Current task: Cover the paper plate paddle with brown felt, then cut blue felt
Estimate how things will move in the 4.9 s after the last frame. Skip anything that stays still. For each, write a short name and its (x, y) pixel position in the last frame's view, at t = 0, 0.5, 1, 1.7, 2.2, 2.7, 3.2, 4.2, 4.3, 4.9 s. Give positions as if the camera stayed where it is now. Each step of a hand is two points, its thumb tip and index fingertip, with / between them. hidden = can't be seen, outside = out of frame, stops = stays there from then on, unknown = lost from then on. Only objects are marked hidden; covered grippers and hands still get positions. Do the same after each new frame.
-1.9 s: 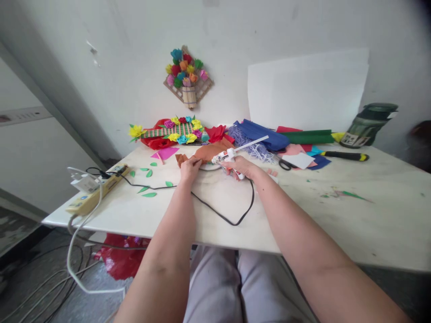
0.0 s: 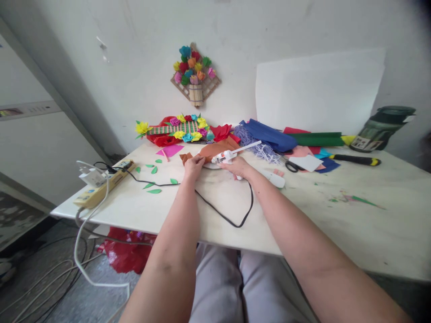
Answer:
white hot glue gun: (226, 156) (229, 155) (235, 152) (230, 156) (230, 156) (228, 156) (229, 155) (223, 156) (224, 156) (223, 152)
left hand: (204, 158)/(205, 160) (205, 161)/(206, 161) (206, 164)/(210, 164) (208, 167)/(212, 166) (211, 163)/(210, 166) unknown
right hand: (218, 166)/(224, 168) (222, 165)/(230, 168) (227, 157)/(233, 165) (223, 164)/(230, 169) (224, 164)/(231, 169) (221, 164)/(227, 168) (222, 163)/(228, 167) (216, 164)/(220, 167) (217, 164)/(222, 167) (214, 160)/(220, 165)

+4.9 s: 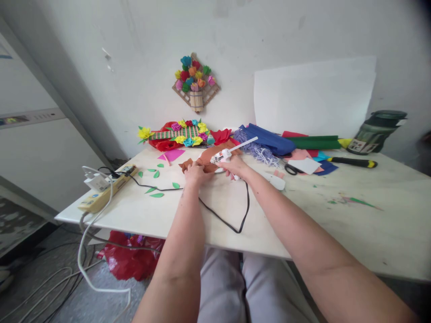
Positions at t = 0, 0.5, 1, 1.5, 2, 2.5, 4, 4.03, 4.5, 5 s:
white hot glue gun: (224, 156) (217, 158) (219, 159) (223, 159) (221, 158) (227, 158) (272, 149) (272, 149) (270, 154) (264, 154)
white paper plate paddle: (220, 170) (244, 170) (244, 169) (220, 171) (220, 171) (222, 171) (234, 165) (234, 165) (234, 165) (228, 164)
left hand: (214, 173)/(206, 171) (203, 175)/(205, 171) (201, 175)/(202, 173) (201, 175)/(202, 173) (206, 169)/(204, 164) (210, 173)/(204, 166) unknown
right hand: (216, 164)/(221, 168) (210, 167)/(215, 170) (211, 167)/(216, 171) (217, 168)/(225, 172) (214, 167)/(220, 170) (221, 168)/(228, 172) (261, 156)/(260, 163) (261, 156)/(261, 163) (261, 159)/(264, 163) (255, 159)/(258, 164)

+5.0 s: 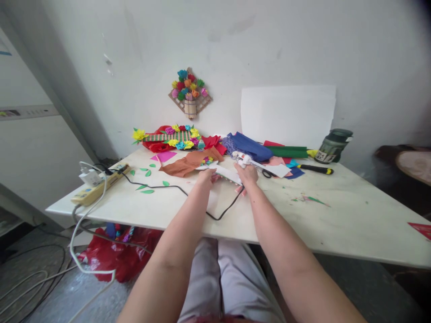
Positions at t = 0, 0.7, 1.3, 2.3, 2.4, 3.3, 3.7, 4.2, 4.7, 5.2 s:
white hot glue gun: (243, 159) (252, 156) (260, 152) (271, 156) (272, 156) (263, 155) (259, 156) (253, 157) (250, 157) (247, 157)
brown felt sheet: (191, 161) (177, 154) (192, 135) (221, 128) (227, 138) (224, 165) (224, 168) (220, 170) stops
white paper plate paddle: (213, 167) (199, 161) (200, 154) (212, 148) (214, 154) (210, 169) (207, 169) (202, 170) stops
left hand: (216, 170)/(215, 169) (203, 165)/(200, 164) (200, 158)/(198, 158) (206, 149)/(206, 149) (207, 155)/(207, 154) (208, 174)/(205, 165) (201, 176)/(205, 161) (199, 158)/(197, 158) (198, 163)/(198, 161) (201, 166)/(204, 164)

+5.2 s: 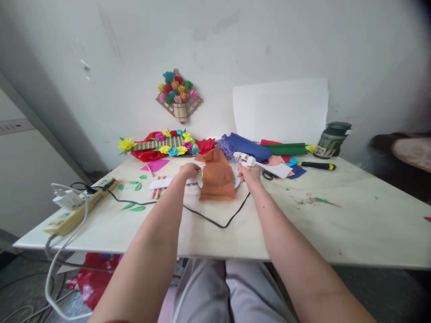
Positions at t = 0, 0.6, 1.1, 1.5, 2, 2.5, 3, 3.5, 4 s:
left hand: (197, 173)/(200, 171) (200, 173)/(199, 174) (194, 176)/(198, 170) (195, 173)/(196, 173) (196, 168)/(196, 170) (201, 179)/(201, 178) (197, 179)/(195, 181) (195, 180)/(197, 177) (198, 182)/(198, 181)

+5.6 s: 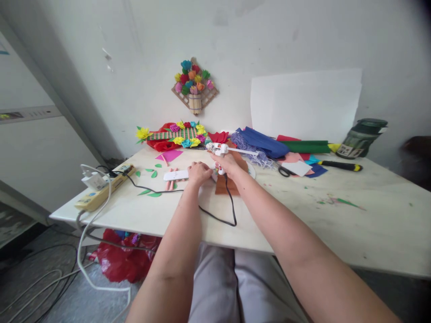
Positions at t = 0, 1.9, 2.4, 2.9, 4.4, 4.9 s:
white hot glue gun: (220, 150) (222, 151) (222, 151) (222, 152) (264, 158) (263, 157)
left hand: (209, 170)/(210, 171) (210, 168)/(211, 167) (206, 164)/(207, 166) (161, 162)/(161, 156) (207, 164)/(208, 164) (210, 165)/(211, 166)
right hand: (209, 155)/(213, 157) (211, 156)/(214, 158) (211, 156)/(214, 158) (210, 155)/(215, 160) (256, 162)/(256, 165) (254, 162)/(252, 164)

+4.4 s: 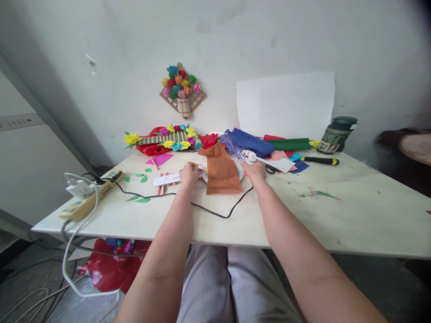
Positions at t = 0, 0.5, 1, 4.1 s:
left hand: (196, 166)/(198, 166) (200, 167)/(201, 167) (199, 166)/(199, 168) (221, 150)/(214, 160)
right hand: (242, 161)/(244, 164) (240, 162)/(240, 164) (242, 162)/(246, 165) (247, 158)/(247, 156)

